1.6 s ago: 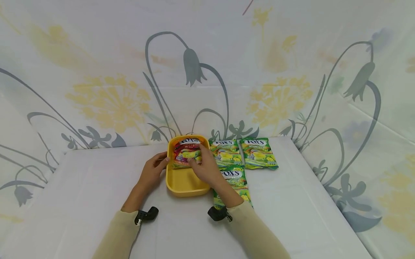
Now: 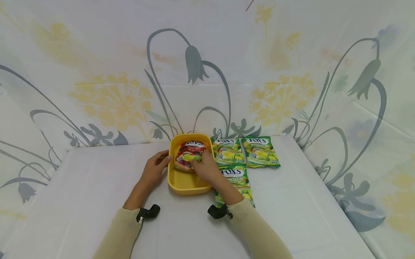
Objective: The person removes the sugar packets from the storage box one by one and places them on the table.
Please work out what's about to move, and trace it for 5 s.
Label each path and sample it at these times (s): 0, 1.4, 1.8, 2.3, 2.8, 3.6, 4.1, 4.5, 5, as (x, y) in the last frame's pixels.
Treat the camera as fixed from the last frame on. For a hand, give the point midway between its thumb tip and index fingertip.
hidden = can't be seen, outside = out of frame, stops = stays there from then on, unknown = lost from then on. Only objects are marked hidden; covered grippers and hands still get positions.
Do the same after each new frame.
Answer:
red Fox's candy packet: (190, 155) (187, 160) (188, 156) (193, 155) (205, 158) (226, 170) (250, 178) (261, 183) (270, 185)
right hand: (198, 154) (198, 156) (201, 152) (206, 151) (220, 153) (239, 162) (263, 170) (272, 175) (282, 177)

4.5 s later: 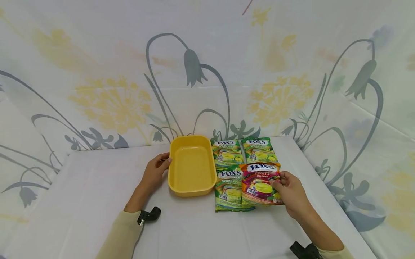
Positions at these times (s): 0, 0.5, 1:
red Fox's candy packet: (261, 183) (270, 186) (269, 186)
right hand: (272, 176) (282, 177) (280, 178)

